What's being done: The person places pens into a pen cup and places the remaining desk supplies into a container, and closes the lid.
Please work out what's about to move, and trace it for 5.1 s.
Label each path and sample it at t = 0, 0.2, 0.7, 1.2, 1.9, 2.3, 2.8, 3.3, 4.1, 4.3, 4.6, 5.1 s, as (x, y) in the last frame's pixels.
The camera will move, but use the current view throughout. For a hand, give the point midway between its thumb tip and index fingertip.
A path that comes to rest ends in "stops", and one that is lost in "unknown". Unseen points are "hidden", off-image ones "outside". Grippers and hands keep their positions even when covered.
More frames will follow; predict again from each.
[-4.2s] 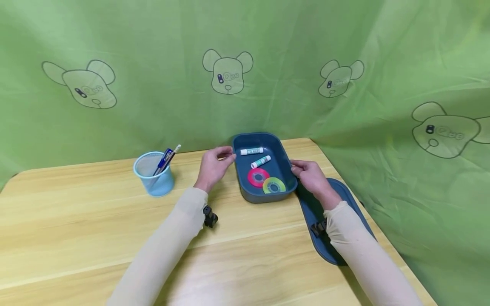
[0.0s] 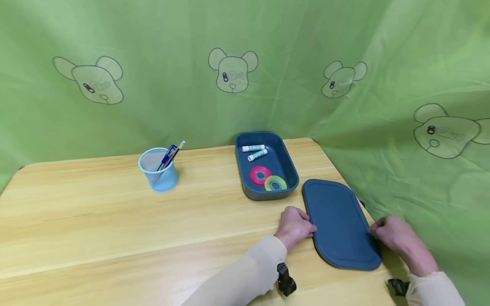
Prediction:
dark blue plastic lid: (340, 223) (339, 223) (341, 224) (355, 213) (319, 171) (290, 156) (270, 152) (268, 156) (268, 158) stops
left hand: (324, 224) (322, 225) (322, 222) (333, 213) (300, 173) (275, 161) (256, 157) (256, 161) (255, 162) (254, 163) stops
right hand: (379, 228) (379, 229) (378, 230) (396, 216) (360, 174) (334, 161) (311, 156) (308, 159) (306, 162) stops

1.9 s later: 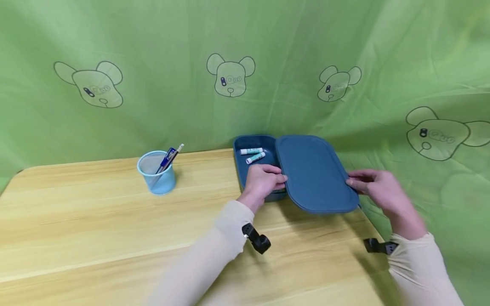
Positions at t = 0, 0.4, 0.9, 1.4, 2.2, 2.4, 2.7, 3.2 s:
dark blue plastic lid: (315, 173) (287, 159) (267, 154) (266, 158) (265, 160) stops
left hand: (297, 175) (272, 163) (254, 160) (253, 163) (252, 165) (252, 166) stops
right hand: (356, 176) (330, 163) (308, 158) (305, 161) (303, 164) stops

